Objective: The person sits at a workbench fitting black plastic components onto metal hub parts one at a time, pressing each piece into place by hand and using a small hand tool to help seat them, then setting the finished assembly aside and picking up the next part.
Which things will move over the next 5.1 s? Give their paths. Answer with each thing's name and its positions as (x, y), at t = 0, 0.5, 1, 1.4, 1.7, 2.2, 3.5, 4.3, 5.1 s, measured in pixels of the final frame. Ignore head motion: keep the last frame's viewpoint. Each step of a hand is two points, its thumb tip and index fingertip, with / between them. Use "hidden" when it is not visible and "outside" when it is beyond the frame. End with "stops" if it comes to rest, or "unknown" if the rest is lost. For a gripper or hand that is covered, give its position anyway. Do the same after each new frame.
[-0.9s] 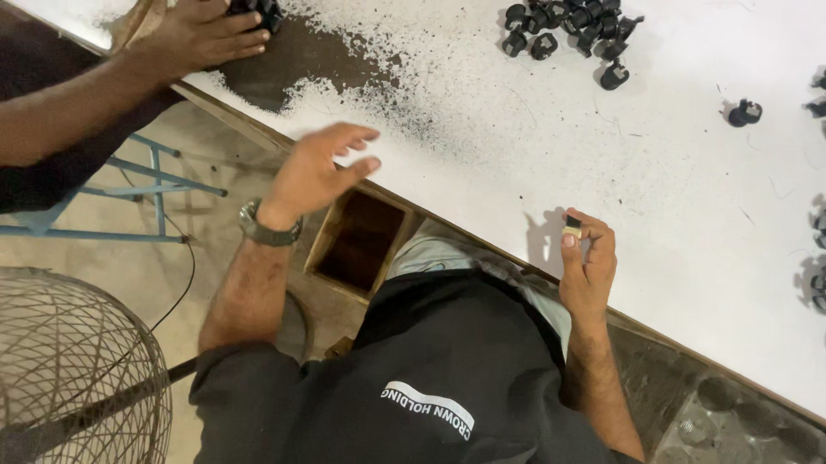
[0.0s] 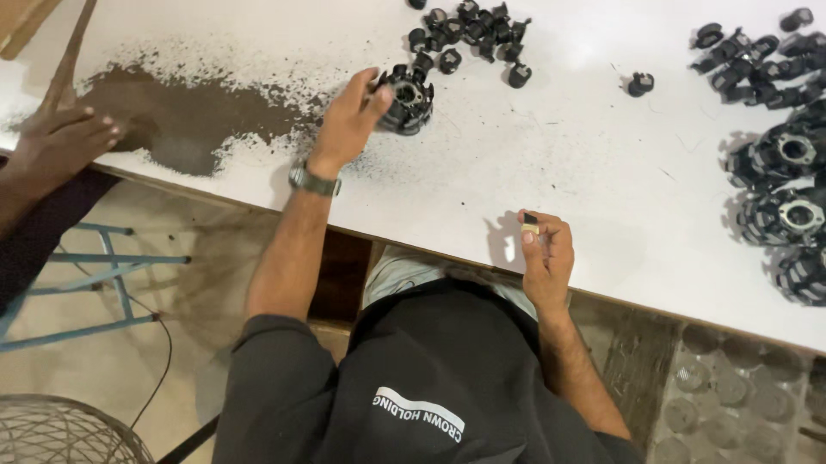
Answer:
small blade tool with taped handle: (530, 226) (545, 241) (567, 262) (533, 253) (524, 253) (523, 252) (515, 258) (525, 250) (522, 251)
black stator with metal hub: (404, 97) (422, 155) (496, 236) (503, 242) (496, 241) stops
black stator with metal hub: (404, 104) (424, 158) (410, 178) stops
black stator with metal hub: (404, 112) (421, 161) hidden hidden hidden hidden hidden hidden hidden
left hand: (396, 88)/(374, 49) (426, 183)/(442, 122) (506, 276)/(510, 194) (507, 258)/(504, 235) (487, 246)/(483, 237) (499, 247)/(505, 228) (490, 244)/(487, 239) (485, 239)/(481, 223) (483, 230)/(489, 220)
right hand: (529, 233)/(531, 229) (541, 249)/(551, 246) (560, 271)/(577, 266) (527, 257)/(542, 249) (517, 250)/(528, 245) (515, 249)/(529, 241) (509, 256)/(516, 248) (519, 249)/(525, 243) (514, 249)/(519, 240)

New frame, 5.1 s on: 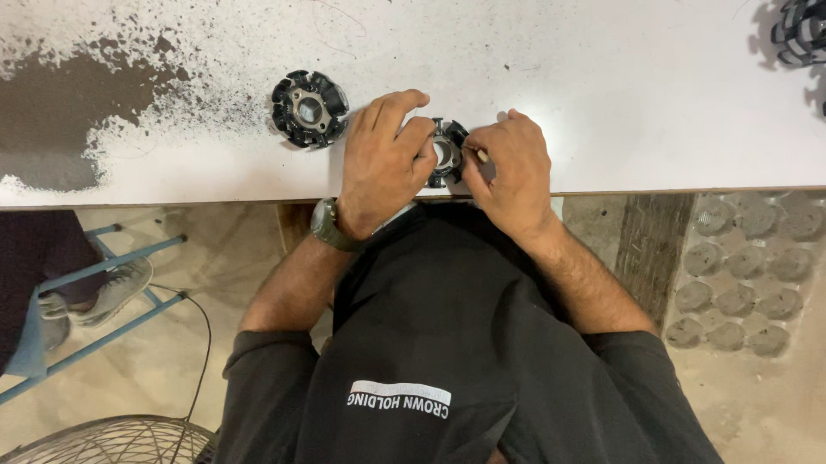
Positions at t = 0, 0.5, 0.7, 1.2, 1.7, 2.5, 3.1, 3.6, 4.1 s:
small blade tool with taped handle: (479, 155) (474, 178) (471, 167) (468, 167) (464, 166) (511, 144) (475, 156) (471, 171) (467, 170)
black stator with metal hub: (439, 152) (447, 157) (448, 157) (447, 155) (443, 155) (567, 66) stops
black stator with metal hub: (308, 108) (308, 108) (308, 108) (308, 108) (308, 108) (428, 154) (434, 160) stops
left hand: (426, 143)/(428, 129) (436, 150)/(434, 137) (433, 148)/(432, 137) (431, 150)/(429, 140) (429, 158)/(429, 142) (459, 181)/(422, 108) (399, 188)/(386, 172) (439, 162)/(432, 146) (444, 162)/(438, 153)
right hand: (470, 154)/(471, 144) (466, 171)/(470, 164) (462, 165)/(466, 156) (459, 161)/(460, 154) (457, 161)/(455, 154) (514, 149)/(526, 137) (468, 154)/(471, 141) (464, 171)/(466, 157) (460, 166)/(461, 156)

